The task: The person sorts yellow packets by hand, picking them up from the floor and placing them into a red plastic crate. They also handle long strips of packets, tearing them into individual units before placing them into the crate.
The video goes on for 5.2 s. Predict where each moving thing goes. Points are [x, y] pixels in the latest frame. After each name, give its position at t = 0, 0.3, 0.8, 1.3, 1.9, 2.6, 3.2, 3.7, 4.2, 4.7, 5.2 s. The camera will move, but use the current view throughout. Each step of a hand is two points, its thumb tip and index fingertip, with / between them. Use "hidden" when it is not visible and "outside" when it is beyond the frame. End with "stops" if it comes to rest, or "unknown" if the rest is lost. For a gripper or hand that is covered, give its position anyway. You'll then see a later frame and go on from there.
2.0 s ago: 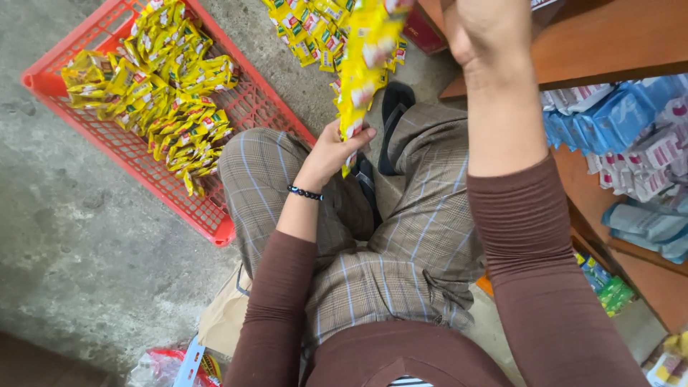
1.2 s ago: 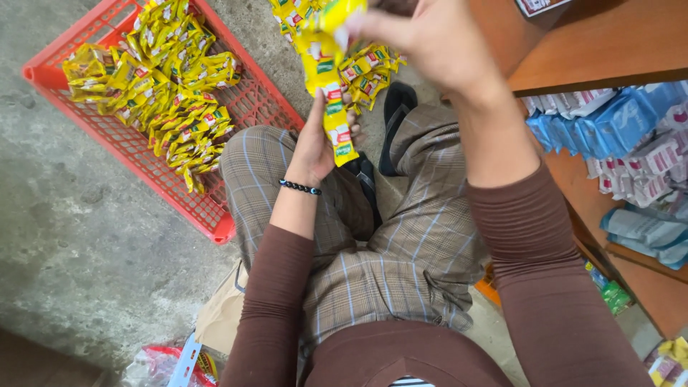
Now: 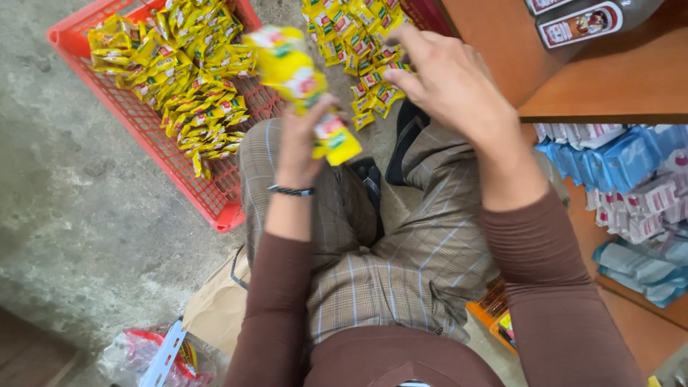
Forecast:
strip of yellow packets: [303, 91] [143, 119] [249, 181] [237, 169] [237, 171] stops
left hand: [323, 99]/[317, 87] [184, 133]/[141, 116] [240, 185]/[239, 173] [219, 166]/[217, 164] [221, 168]/[218, 166] [203, 163]/[195, 155] [190, 151]/[193, 153] [195, 153]/[195, 155] [199, 156]/[200, 158] [207, 156]/[208, 156] [208, 160]/[207, 154]
right hand: [388, 74]/[397, 40] [399, 87]/[404, 48] [414, 89]/[416, 50] [410, 88]/[411, 49] [408, 85]/[408, 47] [404, 87]/[404, 49] [402, 86]/[402, 49] [403, 89]/[403, 53] [402, 91]/[400, 55] [397, 93]/[395, 57] [385, 101]/[383, 65]

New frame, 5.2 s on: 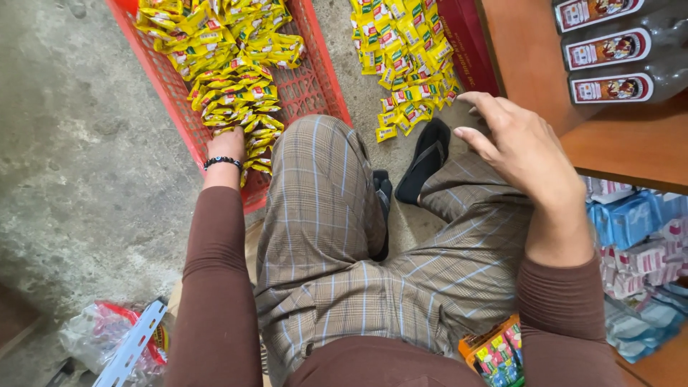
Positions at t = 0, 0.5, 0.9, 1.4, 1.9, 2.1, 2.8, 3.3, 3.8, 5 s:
strip of yellow packets: [257, 158] [257, 158] [257, 158] [250, 154] [254, 153] [253, 155] [252, 155] [239, 148] [253, 149] hidden
left hand: [235, 137]/[235, 131] [223, 124]/[223, 125] [241, 133]/[236, 127] [261, 165]/[247, 160] [247, 158]/[243, 148] [239, 155]/[235, 141] [237, 151]/[237, 148] [266, 155]/[265, 159] [284, 177]/[288, 164] [336, 86]/[305, 60]
right hand: [458, 129]/[465, 96] [458, 130]/[464, 95] [459, 131]/[466, 96] [464, 134]/[472, 100] [469, 136]/[476, 102] [469, 137]/[476, 102] [467, 137]/[474, 104] [490, 157]/[504, 125] [514, 169]/[530, 140] [533, 207]/[544, 166]

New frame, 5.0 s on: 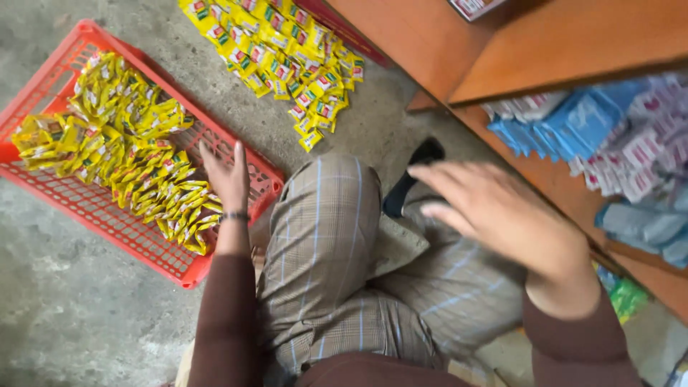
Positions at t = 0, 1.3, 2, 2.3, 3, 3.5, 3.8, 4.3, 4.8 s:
strip of yellow packets: hidden [270, 62] [271, 72] [307, 130] [497, 89] [380, 77] [300, 69] [360, 96] [375, 101]
left hand: [242, 144]/[201, 138] [293, 71]/[280, 64] [332, 100]/[326, 84] [425, 147]/[408, 105] [337, 106]/[342, 81] [242, 39]/[247, 21] [234, 41]/[234, 19] [351, 92]/[356, 70] [358, 92]/[362, 76]
right hand: [425, 212]/[416, 166] [426, 191]/[420, 142] [408, 150]/[402, 98] [400, 131]/[389, 99] [563, 150]/[625, 130] [502, 87]/[506, 72] [436, 97]/[437, 73] [372, 122]/[376, 88] [389, 85]/[386, 80]

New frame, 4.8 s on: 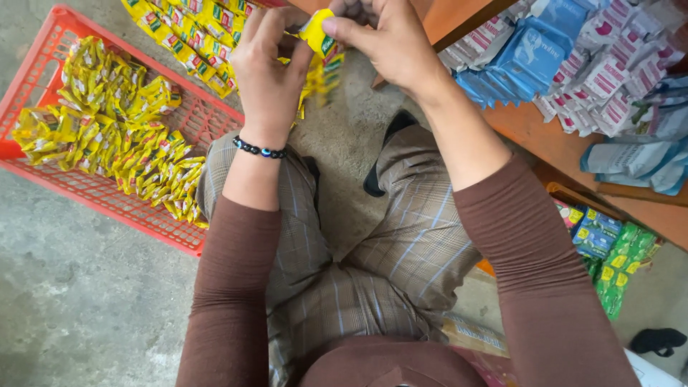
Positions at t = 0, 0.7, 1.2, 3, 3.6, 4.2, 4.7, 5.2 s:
strip of yellow packets: [318, 43] [303, 22] [308, 30] [284, 4] [254, 33] [288, 15] [314, 18] [317, 18]
left hand: [300, 37]/[298, 16] [292, 30]/[289, 20] [296, 37]/[293, 29] [263, 21]/[281, 22] outside [316, 31]/outside [334, 62]/outside [331, 79]/[302, 3]
right hand: [328, 24]/[326, 21] [310, 32]/outside [305, 55]/[310, 9] outside [311, 85]/[295, 21] [307, 53]/outside [327, 32]/outside [304, 50]/outside

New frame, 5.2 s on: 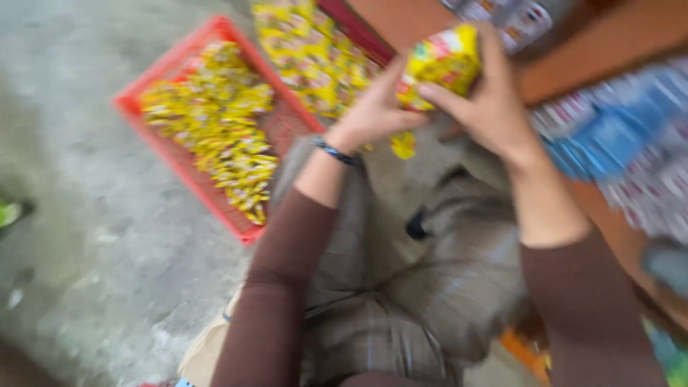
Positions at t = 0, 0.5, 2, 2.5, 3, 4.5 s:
strip of yellow packets: [441, 67] [439, 87] [466, 82] [400, 96] [338, 109] [298, 126]
left hand: [433, 118]/[429, 54] [436, 132]/[451, 68] outside [412, 126]/[448, 125] [292, 82]/[317, 70] [310, 134]/[285, 121]
right hand: [424, 88]/[452, 38] [491, 41]/[488, 44] [492, 65]/[495, 57] unknown

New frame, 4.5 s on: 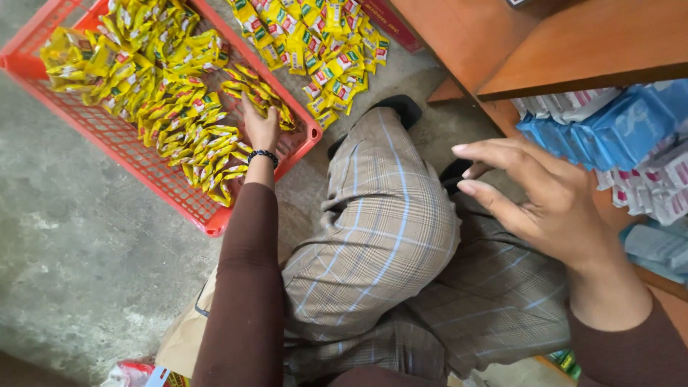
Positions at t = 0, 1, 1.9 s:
strip of yellow packets: hidden [307, 28] [328, 25]
left hand: [272, 105]/[238, 88] [313, 38]/[300, 35] [361, 45]/[367, 48]
right hand: [464, 185]/[468, 148] [471, 175]/[471, 139] [462, 159]/[464, 118]

